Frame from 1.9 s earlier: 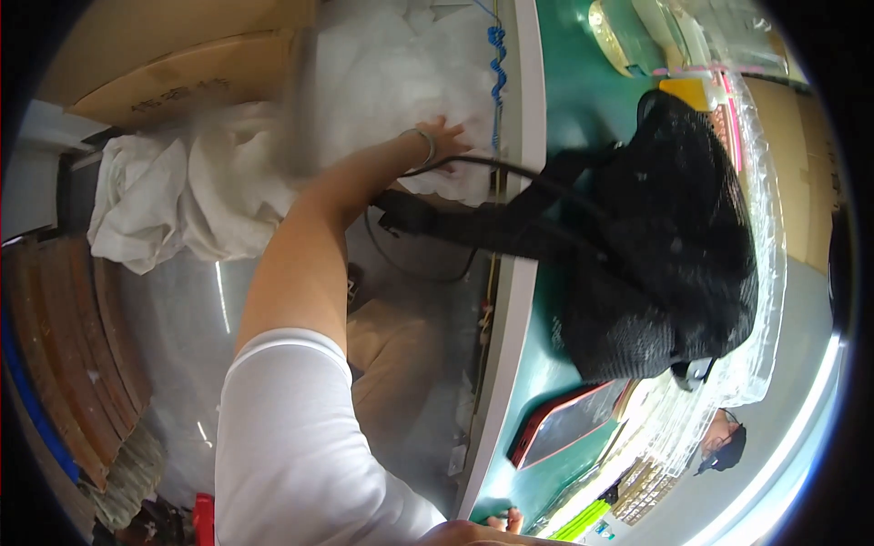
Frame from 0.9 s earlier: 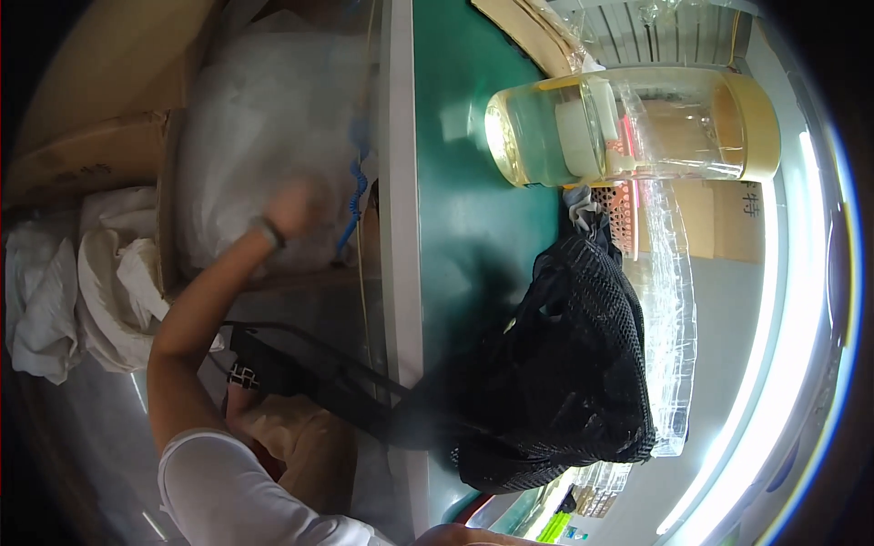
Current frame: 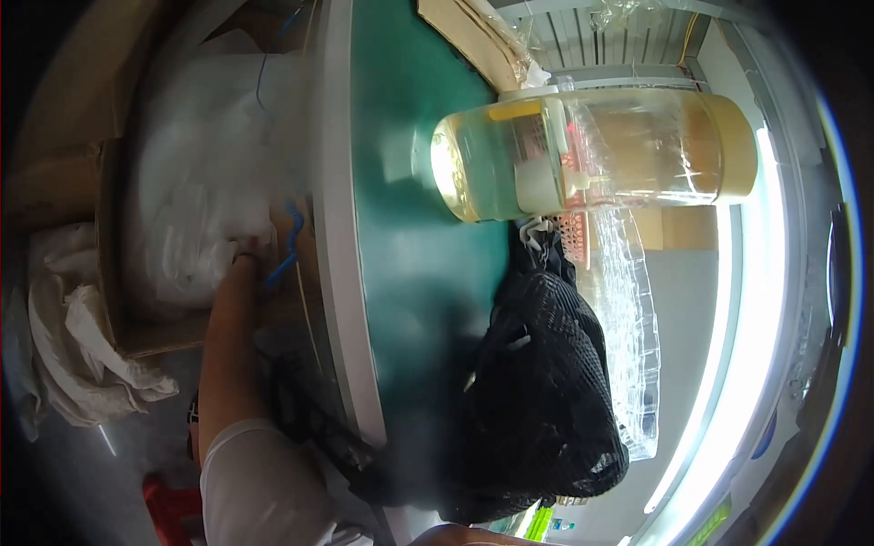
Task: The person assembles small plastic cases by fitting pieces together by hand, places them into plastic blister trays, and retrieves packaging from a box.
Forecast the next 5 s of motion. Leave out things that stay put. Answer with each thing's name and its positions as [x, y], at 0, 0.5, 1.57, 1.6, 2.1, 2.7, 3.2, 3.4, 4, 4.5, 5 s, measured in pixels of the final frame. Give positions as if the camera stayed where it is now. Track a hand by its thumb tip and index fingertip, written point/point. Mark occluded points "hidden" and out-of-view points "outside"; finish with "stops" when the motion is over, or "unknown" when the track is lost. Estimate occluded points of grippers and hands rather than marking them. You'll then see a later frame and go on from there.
clear blister tray of white case inserts: hidden [471, 509] [471, 509] outside outside outside outside outside outside stops
white plastic packaging bags: [212, 184] [192, 172] hidden hidden hidden hidden hidden hidden hidden hidden hidden
white oval case shell: hidden hidden hidden hidden hidden hidden hidden hidden hidden outside [502, 515]
left hand: [281, 249]/[279, 229] [192, 296]/[196, 277] outside outside outside outside outside outside outside outside [500, 511]/[503, 503]
right hand: [459, 509]/[469, 502] outside outside outside outside outside outside outside outside outside outside

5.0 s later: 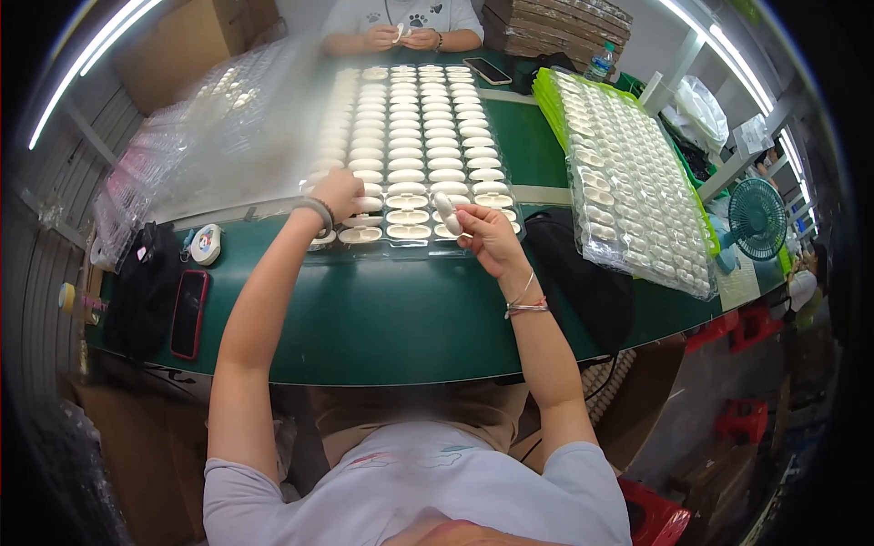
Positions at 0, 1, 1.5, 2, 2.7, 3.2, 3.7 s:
white oval case shell: [365, 203] [400, 261] [393, 255] [392, 253] [406, 265] stops
white oval case insert: [447, 213] [405, 255] [395, 253] [394, 251] [407, 263] stops
left hand: [361, 204]/[356, 197] [388, 239]/[404, 257] [380, 234]/[403, 248] [378, 233]/[408, 248] [404, 261]/[409, 261] [405, 259]/[414, 255] [400, 258]/[405, 258]
right hand: [458, 212]/[449, 208] [425, 260]/[416, 250] [420, 272]/[407, 256] [418, 275]/[404, 258] [418, 257]/[409, 253] [421, 255]/[413, 249] [419, 254]/[417, 252]

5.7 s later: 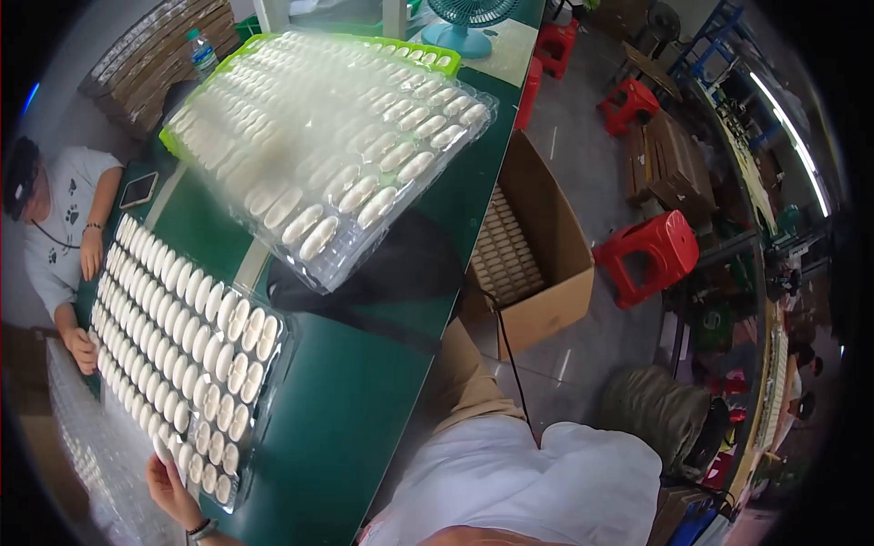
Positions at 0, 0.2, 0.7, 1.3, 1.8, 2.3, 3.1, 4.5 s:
white oval case shell: [162, 450] [224, 441] [306, 410] [281, 418] [288, 420] [284, 431] [298, 418] [197, 380]
white oval case insert: hidden hidden hidden [364, 182] [286, 437] [282, 429] [294, 416] hidden
left hand: [166, 461]/[159, 450] [211, 454]/[206, 431] [284, 418]/[296, 397] [263, 427]/[270, 403] [261, 428]/[282, 403] [260, 432]/[283, 412] [292, 425]/[292, 414] [194, 388]/[186, 378]
right hand: [523, 402]/[522, 405] [521, 390]/[519, 392] [393, 179]/[377, 171] [365, 179]/[365, 176] [307, 422]/[295, 426] [307, 414]/[288, 429] [294, 411]/[288, 409] [285, 392]/[281, 391]

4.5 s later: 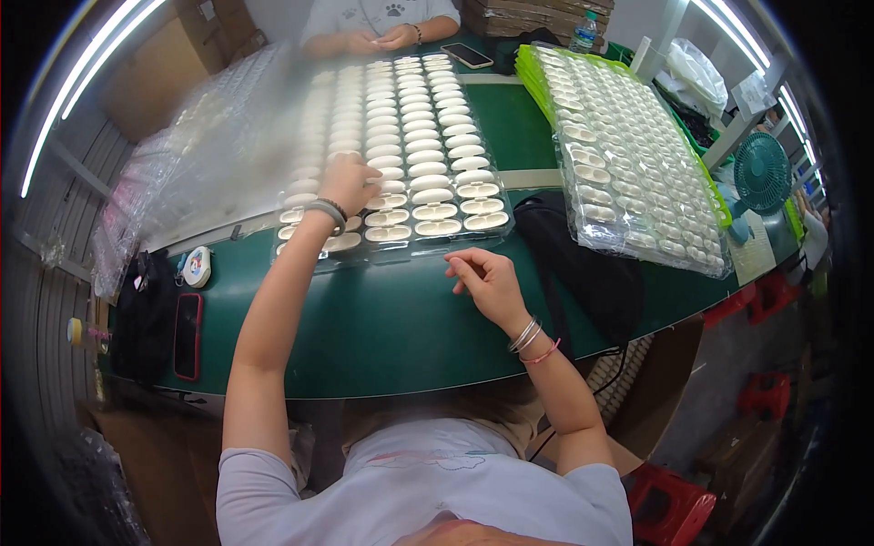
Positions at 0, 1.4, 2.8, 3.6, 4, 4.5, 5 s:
white oval case insert: hidden [639, 234] [411, 270] [409, 269] [418, 263] [423, 274] [426, 273]
left hand: [373, 186]/[377, 175] [408, 267]/[420, 259] [398, 250]/[427, 264] [392, 248]/[426, 260] [401, 255]/[425, 260] [415, 275]/[424, 267] [415, 276]/[421, 267]
right hand: [453, 262]/[446, 259] [637, 235]/[636, 227] [441, 285]/[423, 274] [436, 288]/[420, 272] [435, 285]/[418, 270] [433, 273]/[425, 266] [436, 271]/[430, 274]

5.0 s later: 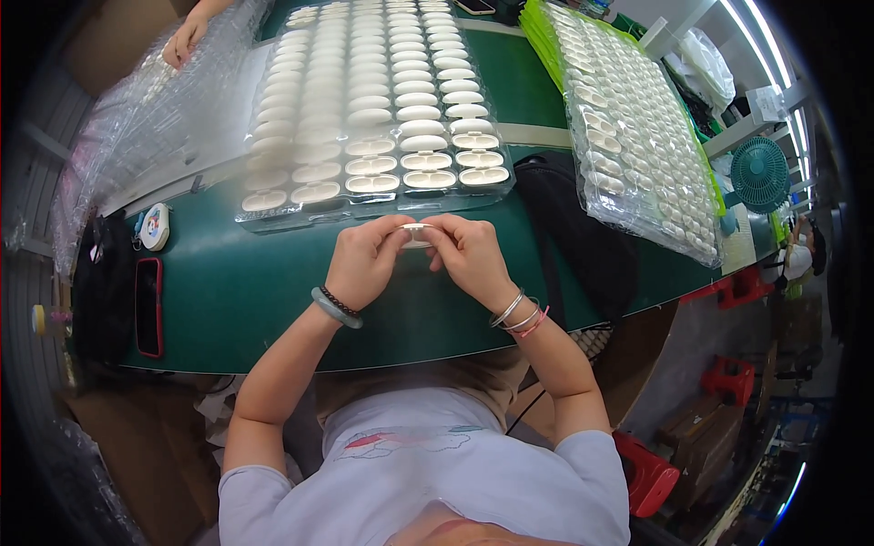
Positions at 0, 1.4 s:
white oval case shell: [415, 236] [357, 129]
left hand: [403, 234]/[409, 224] [347, 124]/[343, 118]
right hand: [427, 230]/[419, 233] [445, 205]/[440, 195]

